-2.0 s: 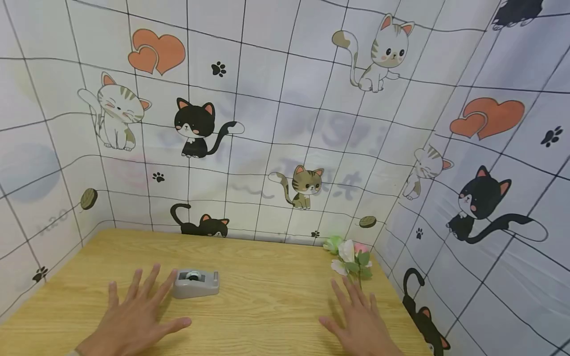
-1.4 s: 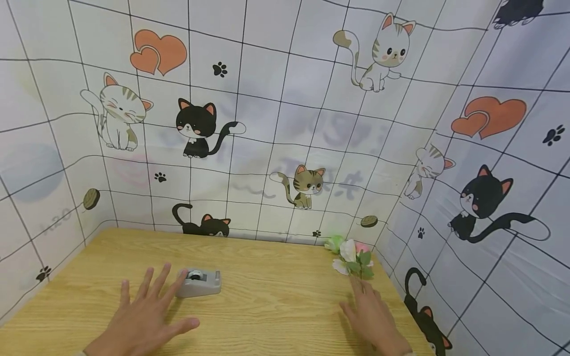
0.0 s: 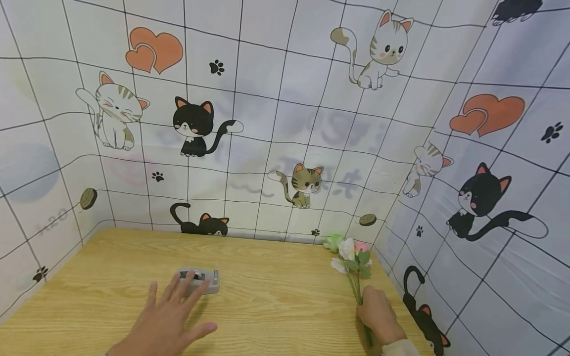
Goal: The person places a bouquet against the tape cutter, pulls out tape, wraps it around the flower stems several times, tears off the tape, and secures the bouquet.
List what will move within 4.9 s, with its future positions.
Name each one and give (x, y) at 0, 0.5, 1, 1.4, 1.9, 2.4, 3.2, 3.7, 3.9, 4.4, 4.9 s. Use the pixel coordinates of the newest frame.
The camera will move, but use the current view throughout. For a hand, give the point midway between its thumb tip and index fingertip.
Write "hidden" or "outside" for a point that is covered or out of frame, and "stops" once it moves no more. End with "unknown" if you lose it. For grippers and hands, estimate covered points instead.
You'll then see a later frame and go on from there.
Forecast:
bouquet of white, pink and green flowers: (353, 264) (351, 266) (346, 262) (335, 259) (318, 257) (295, 257) (269, 261) (254, 264) (248, 265) stops
left hand: (217, 301) (224, 305) (231, 306) (238, 309) (245, 312) (252, 311) unknown
right hand: (366, 308) (366, 310) (361, 307) (349, 304) (329, 300) (306, 300) (278, 306) (264, 310) (260, 311) stops

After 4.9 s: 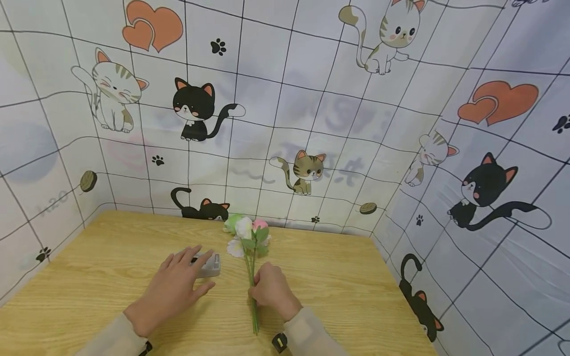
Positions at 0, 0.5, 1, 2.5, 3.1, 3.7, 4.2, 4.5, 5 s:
left hand: (217, 268) (197, 261) stops
right hand: (257, 294) (253, 290) (247, 272) (214, 261) (215, 259) (216, 258) (230, 256) (248, 256) (269, 255)

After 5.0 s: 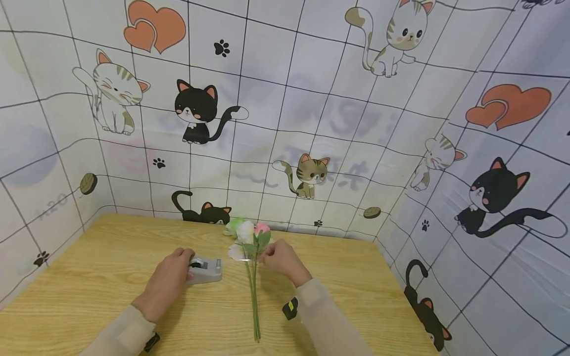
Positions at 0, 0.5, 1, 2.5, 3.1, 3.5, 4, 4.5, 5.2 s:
left hand: (197, 264) (197, 265) (197, 265) (197, 266) (197, 266) (196, 266) (196, 265) (230, 277) (251, 301)
right hand: (272, 261) (267, 264) (262, 270) (258, 277) (255, 269) (253, 268) (251, 265) stops

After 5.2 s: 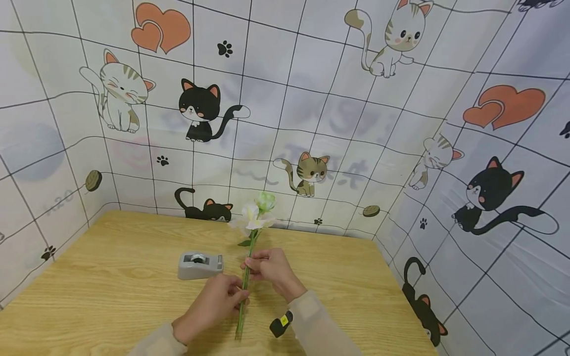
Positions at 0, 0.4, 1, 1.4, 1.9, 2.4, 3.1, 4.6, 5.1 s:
left hand: (252, 295) (251, 296) (247, 295) (249, 295) (251, 294) (252, 291) (249, 294) (246, 290) (242, 286)

